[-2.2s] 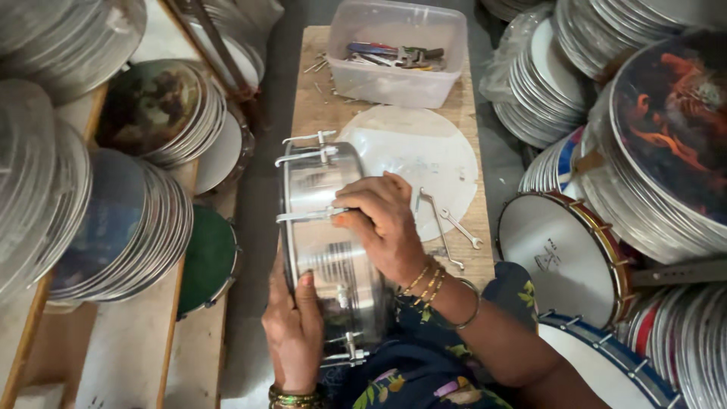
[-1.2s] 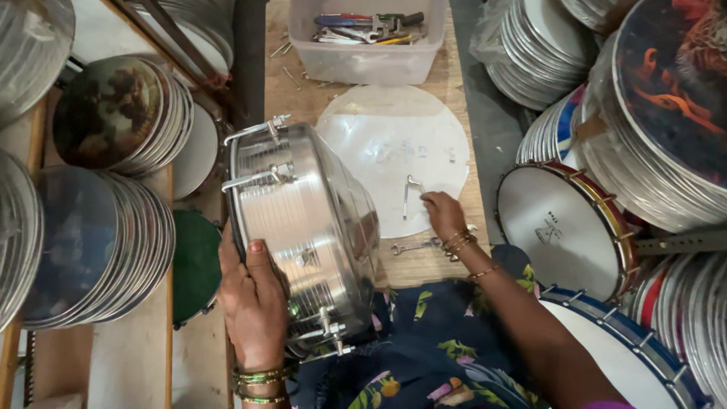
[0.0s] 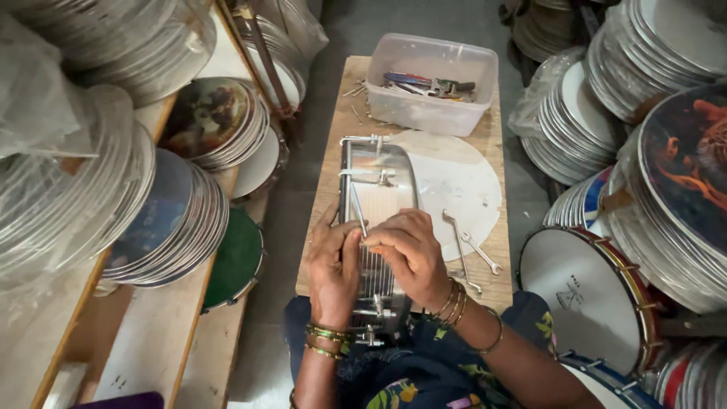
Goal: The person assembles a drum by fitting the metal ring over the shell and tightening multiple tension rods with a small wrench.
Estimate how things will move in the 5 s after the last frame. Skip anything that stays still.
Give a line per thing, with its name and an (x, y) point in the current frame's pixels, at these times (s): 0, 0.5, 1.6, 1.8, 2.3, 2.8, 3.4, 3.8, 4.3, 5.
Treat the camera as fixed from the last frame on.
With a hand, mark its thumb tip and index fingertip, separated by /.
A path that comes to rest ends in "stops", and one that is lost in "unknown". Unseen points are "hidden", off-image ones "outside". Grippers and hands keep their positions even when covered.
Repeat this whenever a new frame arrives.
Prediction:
steel drum with metal ring: (378, 216) (366, 218) (362, 225) (363, 224) (360, 225) (357, 228) (357, 224) (359, 213) (366, 208) (366, 212)
hooked metal tension rod: (358, 210) (346, 209) (368, 233) (367, 234) (361, 237) (358, 237) (369, 238) (365, 232) (375, 247) (357, 241)
left hand: (356, 230)/(358, 221) (348, 229)/(347, 222) (341, 253)/(343, 242) (342, 254)/(343, 240) (343, 249)/(338, 226) (352, 258)/(301, 211) (354, 217)/(306, 183) (370, 230)/(351, 194) (385, 260)/(377, 226) (365, 248)/(361, 223)
right hand: (375, 247)/(370, 240) (368, 250)/(382, 227) (386, 236)/(389, 218) (383, 238)/(386, 220) (378, 243)/(382, 222) (374, 248)/(380, 228) (372, 250)/(380, 227) (382, 239)/(382, 233) (384, 246)/(380, 239) (479, 231)/(482, 222)

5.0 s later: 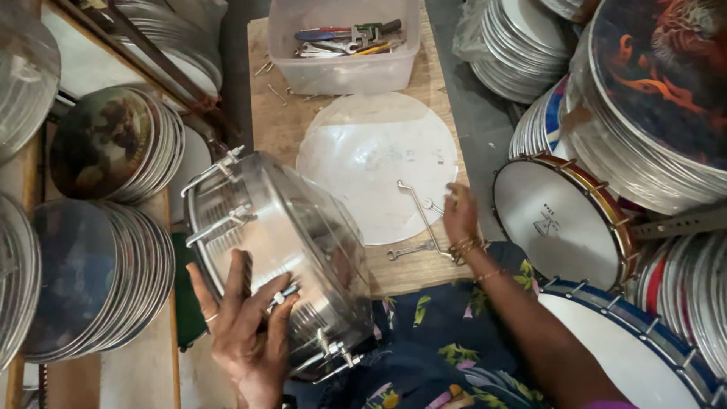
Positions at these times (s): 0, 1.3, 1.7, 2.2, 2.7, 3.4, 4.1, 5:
steel drum with metal ring: (284, 256) (274, 261) (275, 274) (275, 278) (278, 275) (284, 272) (282, 277) (279, 280)
hooked metal tension rod: (282, 295) (302, 288) (293, 300) (295, 304) (295, 305) (300, 306) (299, 314) (296, 319)
left hand: (295, 297)/(280, 274) (309, 294)/(287, 280) (282, 316)/(267, 310) (290, 320)/(274, 308) (301, 317)/(270, 303) (314, 313)/(273, 299) (323, 317)/(252, 285) (322, 320)/(251, 288)
right hand: (447, 196)/(448, 185) (339, 277)/(326, 266) (335, 280)/(322, 271) (326, 288)/(320, 273) (324, 291)/(327, 274) (329, 289)/(323, 279) (342, 296)/(326, 284) (353, 312)/(333, 282)

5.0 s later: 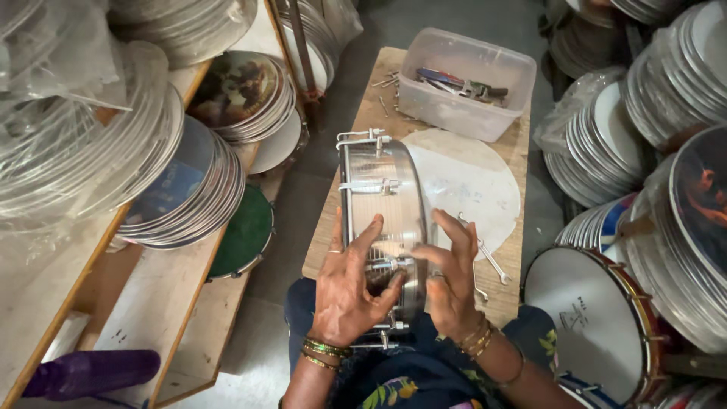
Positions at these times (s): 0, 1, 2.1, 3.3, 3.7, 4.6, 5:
hooked metal tension rod: (384, 264) (384, 267) (382, 266) (383, 266) (382, 267) (383, 268) (366, 259)
left hand: (400, 276)/(373, 219) (399, 279)/(377, 222) (395, 277)/(374, 223) (398, 276)/(376, 224) (394, 279)/(376, 226) (397, 278)/(379, 227) (367, 275)/(320, 241)
right hand: (436, 275)/(417, 251) (424, 279)/(406, 257) (417, 297)/(408, 264) (412, 288)/(400, 253) (400, 277)/(406, 257) (403, 268)/(402, 262) (392, 258)/(394, 250)

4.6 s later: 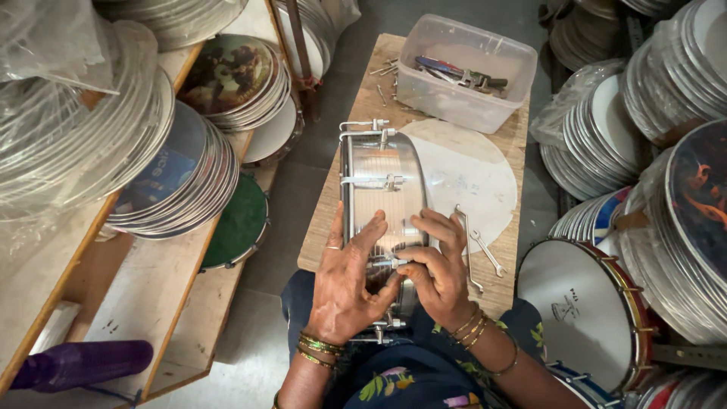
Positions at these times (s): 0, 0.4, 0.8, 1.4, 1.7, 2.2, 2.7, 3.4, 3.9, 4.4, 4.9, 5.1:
steel drum with metal ring: (384, 225) (378, 226) (376, 223) (376, 225) (377, 224) (380, 221) (381, 221) (377, 216) (383, 213) (390, 209) (389, 216) (389, 217)
hooked metal tension rod: (383, 262) (365, 253) (364, 249) (365, 247) (366, 245) (365, 247) (366, 249) (370, 249) (377, 253) (386, 251) (393, 251) (392, 254)
small steel wrench: hidden hidden hidden hidden hidden (462, 261) (462, 261) (462, 261) (462, 261) (427, 257) (444, 253) (452, 251)
left hand: (396, 273)/(380, 221) (366, 270)/(319, 235) (352, 267)/(335, 257) (354, 267)/(329, 247) (354, 265)/(331, 245) (350, 266)/(331, 247) (352, 269)/(331, 248) (354, 238)/(323, 205) (357, 191)/(347, 157) (355, 190)/(351, 153) (361, 199)/(355, 156) (358, 198)/(353, 155)
right hand: (403, 263)/(402, 256) (392, 253)/(394, 244) (388, 252)/(392, 241) (384, 253)/(389, 240) (390, 250)/(390, 241) (389, 253)/(392, 240) (388, 257)/(393, 244) (384, 256)/(387, 242) (477, 221)/(473, 211) (429, 264)/(426, 254) (433, 263)/(431, 258) (453, 236)/(456, 237)

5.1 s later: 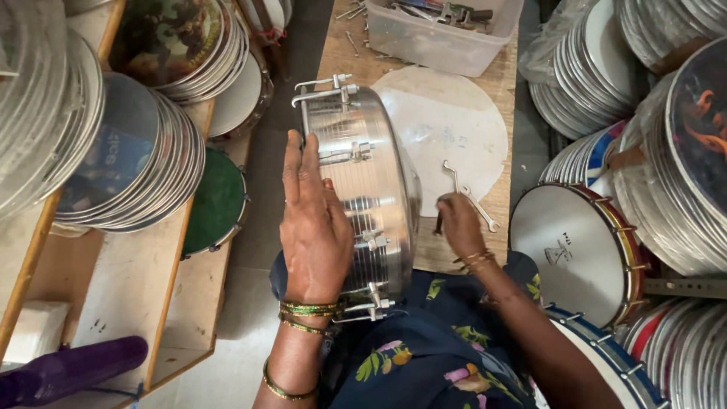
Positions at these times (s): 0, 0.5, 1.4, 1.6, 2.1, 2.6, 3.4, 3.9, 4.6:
steel drum with metal ring: (361, 202) (358, 207) (358, 199) (361, 204) (361, 213) (369, 210) stops
hooked metal tension rod: (368, 243) (365, 231) (378, 230) (380, 235) (376, 250) (387, 250) (392, 250) (388, 256) (386, 261)
small steel wrench: (440, 222) (476, 222) (406, 257) (412, 267) (455, 260) (437, 262) (418, 266) (426, 242) (403, 228)
left hand: (324, 183)/(311, 134) (320, 176)/(304, 131) (339, 176)/(307, 119) (342, 184)/(310, 131) (337, 197)/(314, 147) (356, 205)/(329, 145) (359, 190)/(318, 144) (355, 197)/(316, 157) (353, 199)/(316, 159)
right hand: (440, 204)/(444, 204) (503, 196)/(499, 181) (419, 292)/(425, 298) (422, 269)/(423, 274) (455, 244)/(467, 231) (435, 253)/(445, 242) (437, 283)/(447, 286) (463, 224)/(468, 201) (422, 185)/(416, 169)

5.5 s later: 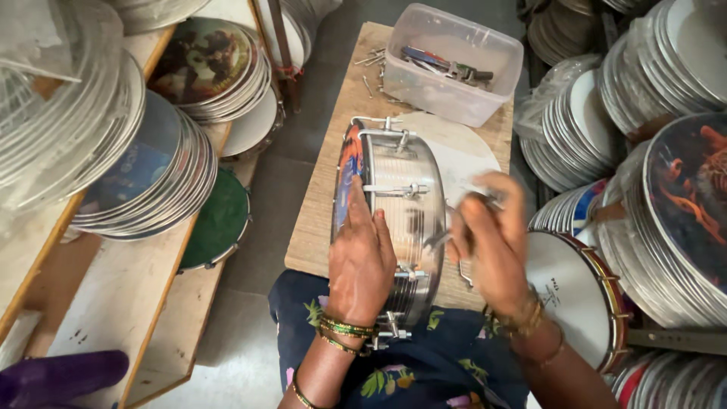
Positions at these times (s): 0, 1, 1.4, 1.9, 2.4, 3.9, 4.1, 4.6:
small steel wrench: (457, 225) (433, 218) (435, 298) (444, 258) (442, 251) (455, 292) (434, 241) (425, 293)
left hand: (380, 213)/(348, 175) (366, 215)/(331, 174) (360, 218)/(328, 180) (366, 220)/(332, 182) (368, 226)/(334, 186) (362, 223)/(326, 183) stops
right hand: (470, 202)/(469, 179) (431, 223)/(426, 198) (428, 310)/(428, 305) (460, 243)/(465, 216) (439, 249)/(437, 222) (442, 281)/(459, 272) (430, 235)/(426, 207) (438, 307)/(434, 315)

